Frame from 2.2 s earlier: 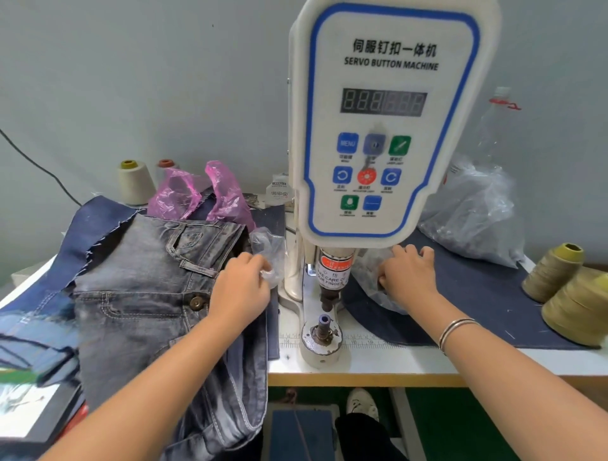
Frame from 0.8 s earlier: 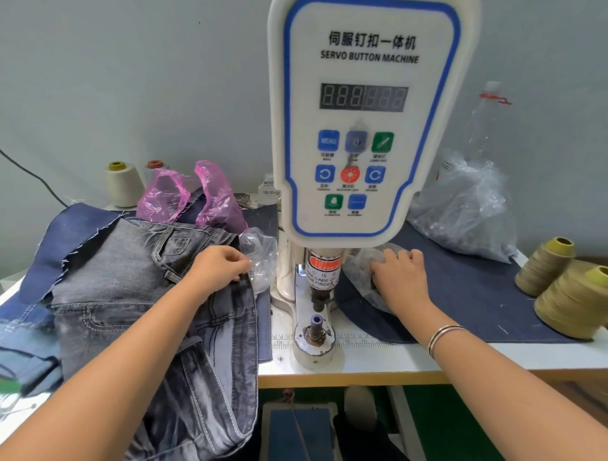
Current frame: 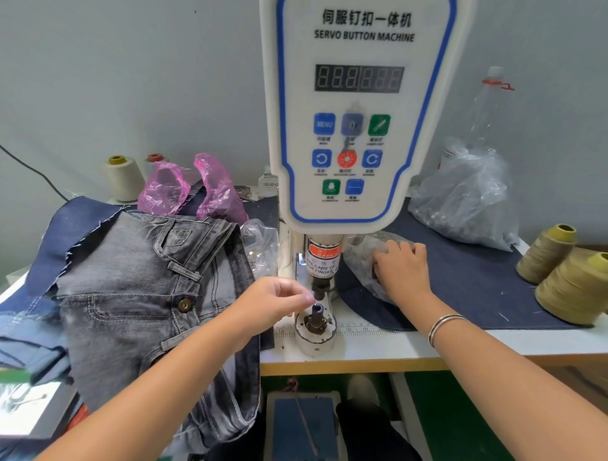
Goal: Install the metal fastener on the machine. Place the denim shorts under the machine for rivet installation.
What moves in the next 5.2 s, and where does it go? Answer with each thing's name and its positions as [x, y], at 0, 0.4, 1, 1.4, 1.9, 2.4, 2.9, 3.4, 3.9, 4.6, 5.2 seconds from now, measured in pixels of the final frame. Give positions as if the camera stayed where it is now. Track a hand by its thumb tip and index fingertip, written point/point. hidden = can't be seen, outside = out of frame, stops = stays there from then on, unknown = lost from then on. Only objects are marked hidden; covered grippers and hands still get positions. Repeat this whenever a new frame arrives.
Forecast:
grey denim shorts with navy cuffs: [152, 304] [152, 304] [152, 304] [152, 304] [152, 304] [152, 304] [152, 304] [160, 316] [157, 322] [147, 362] [274, 426]
small brass rivet cap: hidden hidden hidden [343, 284] [317, 303] [320, 301] hidden hidden hidden hidden hidden
left hand: [315, 296]/[315, 308] [321, 299]/[315, 310] [305, 292]/[303, 294] [306, 289]/[304, 291] [314, 303]/[315, 302] [311, 313]/[317, 304] [218, 238]/[226, 230] [68, 218]/[48, 214] [159, 217]/[169, 205] [122, 275]/[139, 268] [256, 364]/[264, 368]
right hand: [382, 265]/[379, 261] [382, 263]/[379, 262] [380, 261]/[379, 264] [341, 286]/[338, 290] [312, 303]/[315, 309] [324, 299]/[312, 303] [329, 318]/[309, 313] [208, 320]/[197, 331] [191, 245]/[155, 216] [189, 327]/[221, 322] [404, 345]/[410, 368]

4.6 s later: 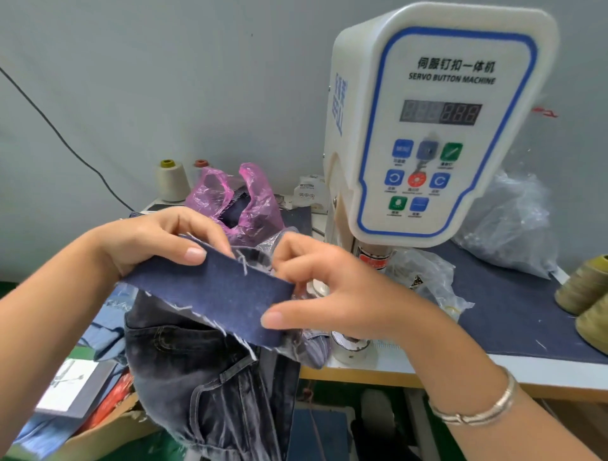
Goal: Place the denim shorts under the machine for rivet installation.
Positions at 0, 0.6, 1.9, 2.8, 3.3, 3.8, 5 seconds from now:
grey denim shorts with navy cuffs: [214, 347] [329, 418] [350, 390] stops
left hand: [198, 267]/[214, 263] [313, 359]/[322, 363] [331, 322]/[342, 322] [344, 314]/[343, 318] [343, 315]/[346, 319] [345, 316]/[341, 314] [343, 318]/[339, 312]
right hand: [261, 318]/[289, 316] [466, 352]/[464, 376] [394, 314]/[394, 320] [405, 310]/[401, 316] [406, 314]/[401, 319] [403, 316]/[407, 321] [407, 313]/[403, 322]

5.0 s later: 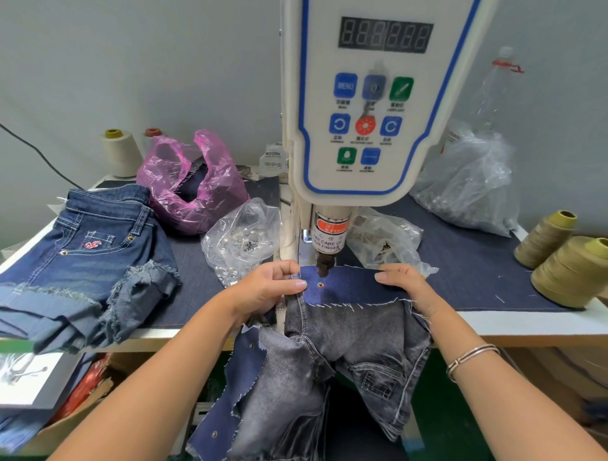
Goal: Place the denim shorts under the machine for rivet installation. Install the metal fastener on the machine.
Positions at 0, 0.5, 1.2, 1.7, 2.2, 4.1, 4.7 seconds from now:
grey denim shorts with navy cuffs: [313, 359] [313, 356] [322, 369] [389, 343] [375, 337] [80, 281] [66, 280]
small brass rivet cap: [320, 284] [321, 285] [309, 324] [327, 252] [318, 237] hidden hidden
left hand: [308, 288]/[305, 283] [310, 289]/[303, 283] [293, 318]/[284, 303] [238, 292]/[266, 274] [266, 386]/[284, 366] [15, 193]/[20, 172] [246, 256]/[251, 244]
right hand: [374, 278]/[369, 287] [372, 278]/[374, 289] [352, 324]/[376, 339] [428, 266]/[387, 263] [381, 213]/[351, 229] [391, 255]/[377, 254] [389, 246]/[383, 247]

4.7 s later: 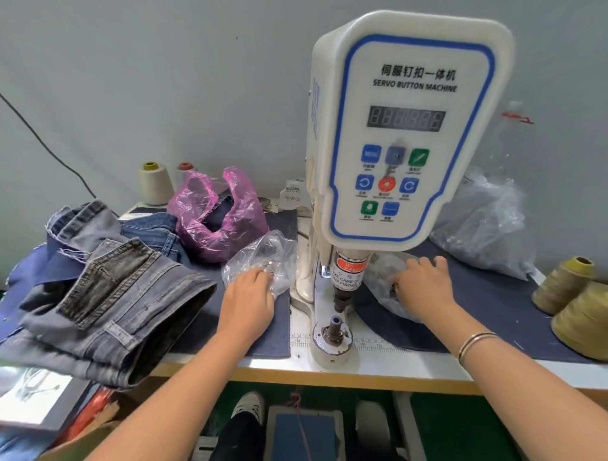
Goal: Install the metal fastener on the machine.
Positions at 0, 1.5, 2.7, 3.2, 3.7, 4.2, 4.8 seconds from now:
left hand: [264, 287]/[268, 274] [265, 289]/[267, 283] [265, 289]/[267, 282] [265, 289]/[267, 281] [251, 265]/[257, 261] [266, 266]/[270, 268] [257, 267]/[261, 265]
right hand: [403, 284]/[397, 284] [393, 290]/[394, 286] [337, 313]/[329, 318] [343, 309]/[331, 316] [375, 297]/[362, 302] [376, 304]/[365, 305] [375, 302]/[365, 304]

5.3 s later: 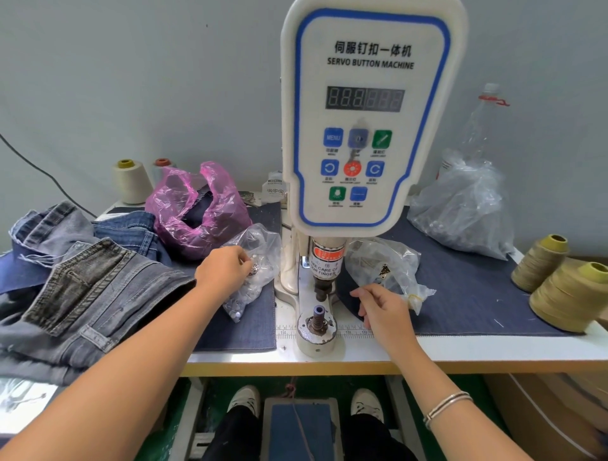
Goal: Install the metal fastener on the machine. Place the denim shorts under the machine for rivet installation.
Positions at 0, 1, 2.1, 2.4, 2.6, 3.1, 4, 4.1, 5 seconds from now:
grey denim shorts with navy cuffs: [81, 299] [81, 299] [81, 299] [81, 299] [81, 299] [59, 299] [162, 334] [171, 325] [260, 411]
small silver rivet tack: [253, 267] [318, 305] [317, 308] stops
left hand: [248, 258]/[248, 263] [314, 308]/[314, 310] [301, 305]/[309, 306] [294, 307]/[303, 308] [277, 305]/[285, 303] [138, 286]/[155, 266] [163, 261]/[172, 247] [156, 229]/[153, 244] [229, 270]/[236, 267]
right hand: [359, 290]/[350, 292] [318, 300]/[316, 304] [315, 306]/[332, 313] [320, 305]/[316, 305] [335, 305]/[330, 309] [244, 349]/[236, 356] [244, 234]/[206, 260] [196, 280]/[199, 261] [282, 404]/[258, 380]

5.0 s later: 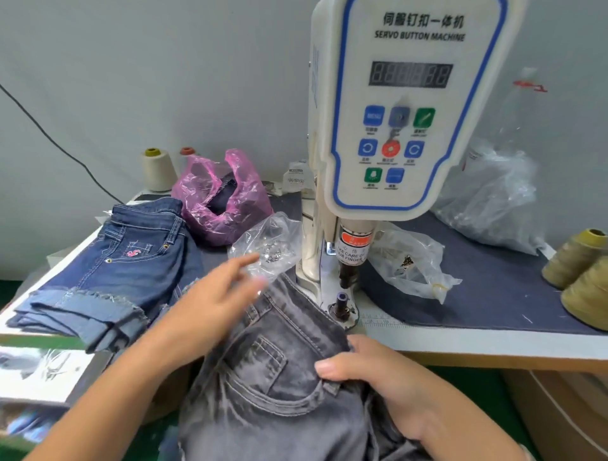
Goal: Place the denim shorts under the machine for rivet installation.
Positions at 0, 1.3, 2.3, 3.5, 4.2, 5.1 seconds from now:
grey denim shorts with navy cuffs: [285, 390] [358, 382] [344, 372] [326, 355] stops
left hand: [257, 253]/[262, 251] [329, 301]/[325, 314] [323, 291]/[331, 278] [305, 273]/[307, 258] [316, 296]/[321, 277] [312, 305]/[324, 287]
right hand: [311, 381]/[285, 359] [379, 322]/[370, 312] [356, 273]/[344, 283] [364, 293]/[347, 277] [346, 283]/[335, 270] [344, 281]/[339, 259]

